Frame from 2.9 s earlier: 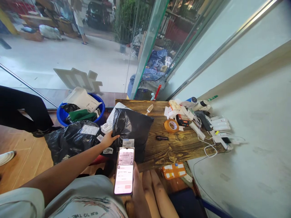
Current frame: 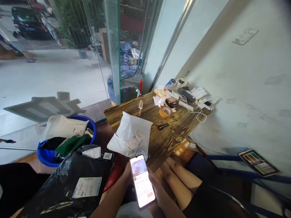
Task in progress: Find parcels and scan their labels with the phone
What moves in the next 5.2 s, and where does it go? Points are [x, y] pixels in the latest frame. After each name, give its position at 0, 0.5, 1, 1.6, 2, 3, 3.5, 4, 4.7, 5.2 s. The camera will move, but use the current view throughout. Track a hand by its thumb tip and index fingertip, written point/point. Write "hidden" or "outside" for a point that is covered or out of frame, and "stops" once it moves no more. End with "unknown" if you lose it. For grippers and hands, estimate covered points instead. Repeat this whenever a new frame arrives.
smartphone: [142, 181] [139, 158] [142, 157] [142, 156] [143, 157] [153, 160] stops
crinkled black plastic parcel: [84, 151] [84, 151] [84, 151] [84, 151] [84, 151] [84, 151] [84, 151] [85, 163] [86, 179] [88, 178]
black parcel with 3004 sticker: [75, 187] [75, 187] [75, 187] [75, 187] [75, 187] [77, 193] [78, 195] [68, 196] [127, 138] [130, 140]
small white plastic parcel: [129, 135] [135, 135] [135, 134] [135, 133] [134, 132] [133, 137] stops
right hand: [148, 174]/[140, 166] [151, 150]/[134, 150] [153, 149]/[137, 147] [153, 149]/[139, 148] [153, 150]/[140, 148] [134, 172]/[134, 168] [100, 179]/[101, 183] [96, 191]/[103, 182] [138, 153]/[142, 152] [94, 167]/[103, 159]

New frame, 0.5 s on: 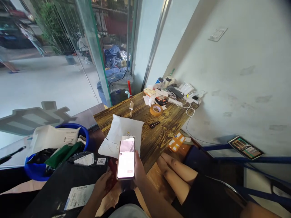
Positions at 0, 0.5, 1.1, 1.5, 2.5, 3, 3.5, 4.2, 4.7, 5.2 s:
smartphone: [126, 159] [128, 158] [129, 157] [131, 158] [146, 159] stops
crinkled black plastic parcel: [80, 159] [80, 159] [80, 159] [80, 159] [80, 159] [80, 159] [80, 171] [80, 188] [83, 187] [87, 187]
black parcel with 3004 sticker: [73, 191] [73, 191] [73, 191] [73, 191] [71, 202] [71, 206] [58, 208] [118, 141] [121, 142] [121, 142]
left hand: [112, 171]/[112, 172] [116, 149]/[116, 148] [124, 138]/[124, 144] [120, 139]/[123, 142] unknown
right hand: [137, 150]/[122, 152] [139, 149]/[124, 149] [139, 149]/[126, 149] [140, 149]/[129, 149] [125, 174]/[126, 170] [93, 186]/[95, 191] [87, 199]/[95, 189] [129, 154]/[134, 153] [87, 175]/[96, 165] [85, 172]/[92, 163]

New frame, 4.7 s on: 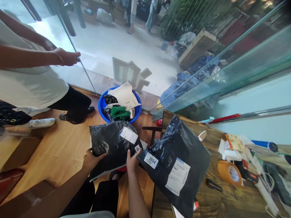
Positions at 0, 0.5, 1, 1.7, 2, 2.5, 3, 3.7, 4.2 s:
crinkled black plastic parcel: [112, 145] [112, 146] [107, 150] [104, 155] [184, 166] [182, 163] [168, 158] [186, 153] [198, 164]
large light grey plastic parcel: [109, 172] [109, 172] [109, 172] [109, 172] [109, 172] hidden hidden [111, 152] [111, 152]
left hand: [105, 152]/[91, 149] [102, 154]/[93, 152] [90, 160]/[91, 155] [65, 164]/[89, 144] [156, 156]/[158, 143] unknown
right hand: [129, 149]/[136, 147] [126, 142]/[132, 140] [127, 142]/[130, 143] [144, 168]/[143, 156] [229, 195]/[217, 192] [210, 184]/[212, 189] [209, 184]/[211, 187] [206, 179]/[198, 178] [206, 189]/[205, 200]

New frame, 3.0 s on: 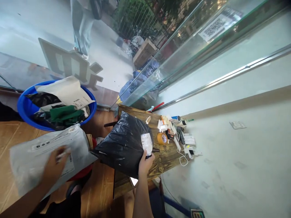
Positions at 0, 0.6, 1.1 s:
crinkled black plastic parcel: [125, 144] [138, 136] [144, 141]
right hand: [147, 150]/[150, 151] [147, 148]/[145, 150] [148, 154]/[149, 162]

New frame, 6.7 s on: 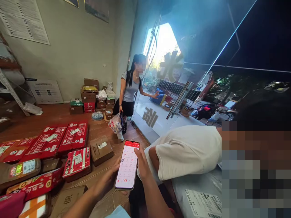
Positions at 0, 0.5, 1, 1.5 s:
smartphone: [128, 165] [123, 160] [119, 158] [117, 159]
left hand: [119, 165]/[126, 151] [118, 159]/[120, 147] [114, 160]/[116, 147] [109, 161]/[115, 146]
right hand: [134, 148]/[131, 148] [125, 163]/[125, 150] [119, 160]/[121, 151] [128, 149]/[125, 150]

